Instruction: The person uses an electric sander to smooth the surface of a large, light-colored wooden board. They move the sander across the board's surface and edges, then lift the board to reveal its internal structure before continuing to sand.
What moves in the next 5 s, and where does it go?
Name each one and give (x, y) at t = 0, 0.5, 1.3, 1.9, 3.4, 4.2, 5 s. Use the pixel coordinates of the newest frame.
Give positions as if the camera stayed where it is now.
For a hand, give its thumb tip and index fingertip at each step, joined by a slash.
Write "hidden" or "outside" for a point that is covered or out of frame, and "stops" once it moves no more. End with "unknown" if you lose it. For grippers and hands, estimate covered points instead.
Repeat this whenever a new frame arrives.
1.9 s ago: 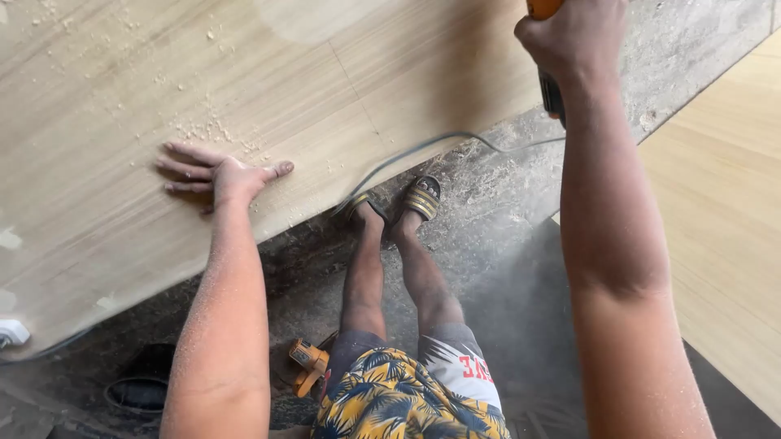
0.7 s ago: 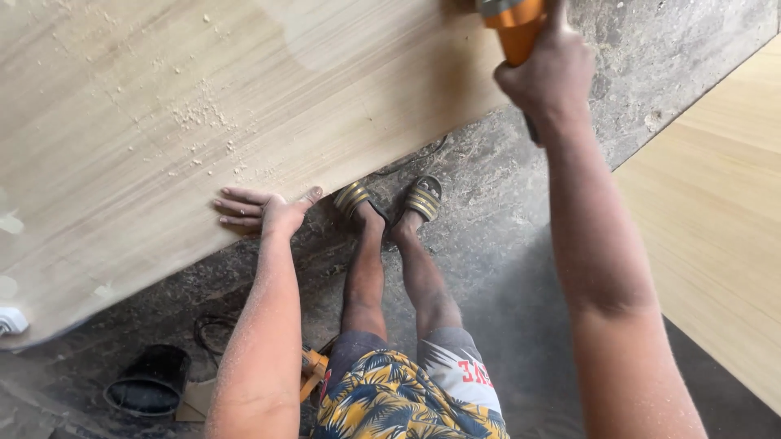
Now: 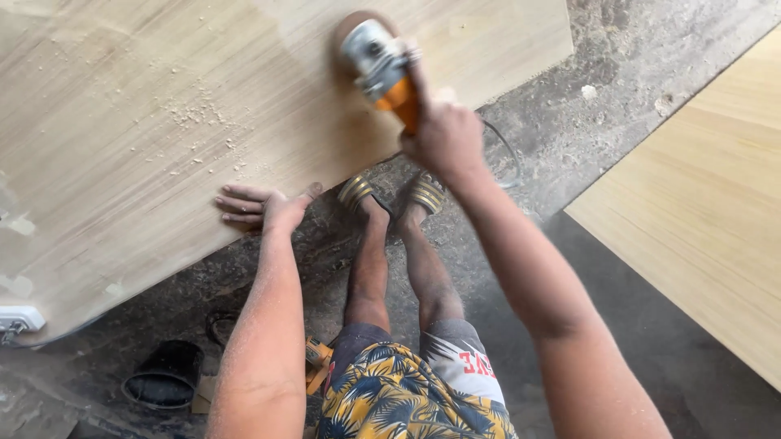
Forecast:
orange electric disc sander: (403, 100) (519, 68) (545, 44) (449, 150) (577, 136) (334, 357) (239, 425)
white power strip: (18, 318) (18, 318) (18, 318) (18, 318) (18, 318) (18, 318) (30, 301)
left hand: (320, 181)/(224, 192) (320, 180)/(223, 191) (319, 182)/(224, 193) (329, 189)/(225, 189) (330, 190)/(222, 190) (344, 379)/(341, 321) (93, 304)/(109, 300)
right hand: (415, 131)/(415, 58) (513, 100)/(559, 24) (539, 65)/(565, 28) (459, 162)/(467, 103) (554, 151)/(622, 99) (300, 364)/(344, 319) (218, 428)/(243, 388)

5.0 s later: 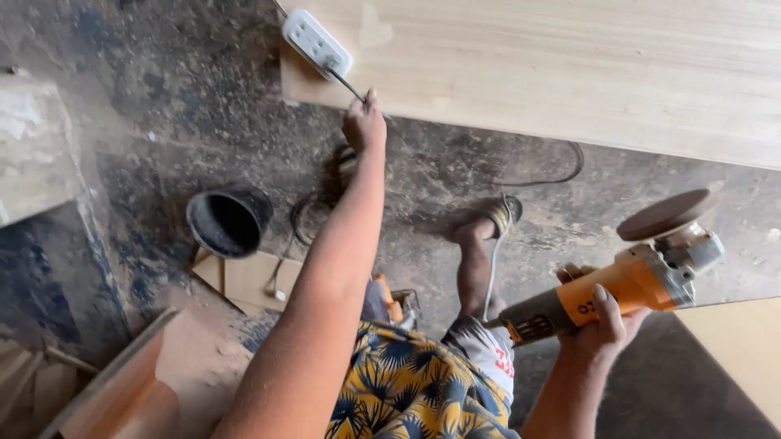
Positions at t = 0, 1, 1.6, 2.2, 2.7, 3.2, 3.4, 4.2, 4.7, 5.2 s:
orange electric disc sander: (613, 290) (408, 192) (298, 155) (441, 176) (599, 204) outside outside outside outside outside
white power strip: (317, 44) (240, 107) (248, 110) (248, 110) (248, 110) (248, 110) (248, 110) (248, 110) hidden hidden
left hand: (370, 92)/(365, 101) (244, 160)/(242, 159) (328, 226)/(330, 209) (361, 207)/(360, 196) unknown
right hand: (595, 279)/(634, 260) (394, 197)/(429, 175) (297, 155)/(310, 135) (428, 176)/(469, 162) (579, 208)/(634, 194) (759, 219)/outside outside outside outside outside

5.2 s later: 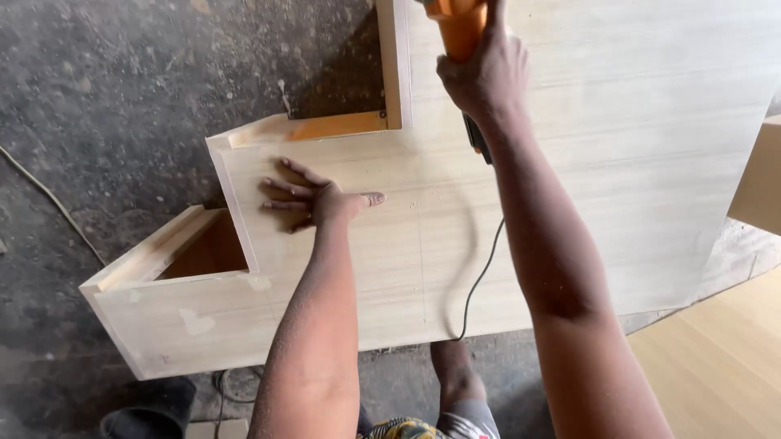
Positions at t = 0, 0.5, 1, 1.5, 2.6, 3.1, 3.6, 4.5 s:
orange electric disc sander: (463, 27) (457, 32) (619, 25) (432, 19) (498, 68) (608, 76) (467, 96) (463, 106)
right hand: (460, 70)/outside (460, 69)/outside (593, 49)/(637, 25) (450, 62)/outside (501, 101)/(527, 17) (599, 62)/(617, 64) (476, 130)/(500, 46) (464, 143)/(502, 68)

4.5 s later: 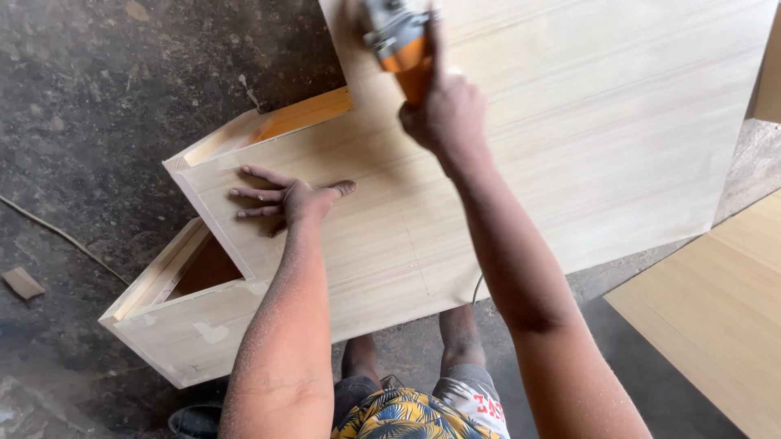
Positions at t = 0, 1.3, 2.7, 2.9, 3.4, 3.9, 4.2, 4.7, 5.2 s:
orange electric disc sander: (411, 67) (460, 127) (564, 146) (594, 141) (415, 176) (490, 190) (555, 179) (472, 209) (478, 224)
left hand: (357, 179)/(239, 172) (351, 179)/(237, 175) (345, 173)/(234, 170) (344, 174)/(233, 169) (352, 224)/(257, 200) (369, 283)/(285, 252) stops
right hand: (422, 108)/(444, 15) (464, 161)/(484, 82) (553, 172)/(611, 113) (575, 164)/(631, 121) (429, 204)/(436, 149) (495, 212)/(513, 157) (546, 203)/(585, 165) (470, 231)/(499, 186) (477, 246)/(500, 202)

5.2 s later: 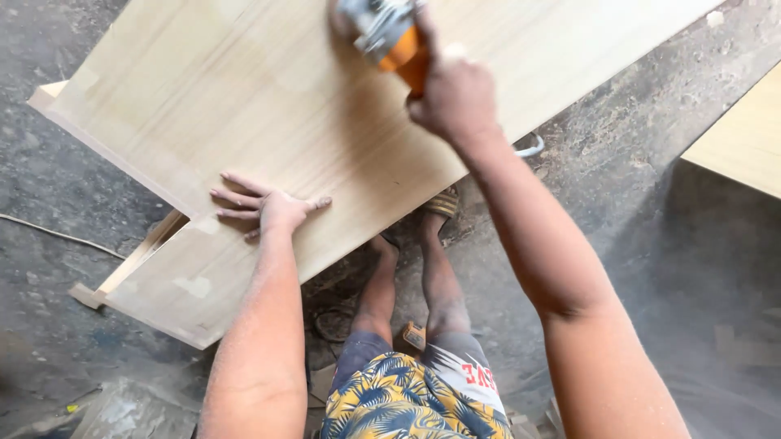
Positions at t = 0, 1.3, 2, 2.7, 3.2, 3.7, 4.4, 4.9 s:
orange electric disc sander: (409, 59) (492, 82) (405, 166) (523, 136) (541, 186) (327, 262) (101, 149) (217, 61)
left hand: (331, 198)/(220, 179) (330, 196)/(218, 175) (325, 195)/(216, 173) (317, 192)/(211, 170) (264, 268)/(183, 272) (230, 251)/(140, 277) (211, 235)/(151, 287) (236, 245)/(145, 277)
right hand: (423, 94)/(423, 10) (492, 114)/(514, 57) (427, 182)/(417, 130) (520, 156)/(543, 118) (531, 215)/(556, 172) (316, 281)/(335, 215) (151, 172)/(71, 105) (236, 94)/(225, 37)

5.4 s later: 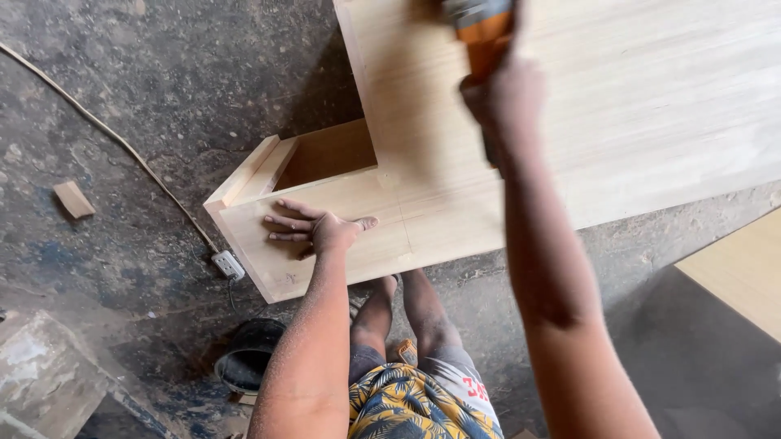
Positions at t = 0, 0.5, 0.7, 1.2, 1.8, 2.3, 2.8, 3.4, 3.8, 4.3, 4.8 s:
orange electric disc sander: (484, 44) (512, 46) (579, 37) (451, 55) (542, 82) (602, 60) (579, 77) (409, 131) (525, 118) (489, 125) (500, 163)
right hand: (479, 82)/(521, 5) (513, 87)/(541, 7) (568, 64)/(598, 42) (457, 99)/(482, 15) (536, 113)/(576, 44) (587, 76)/(616, 54) (566, 67)/(580, 61) (426, 159)/(426, 97) (521, 150)/(564, 79) (489, 156)/(524, 89) (495, 189)/(536, 127)

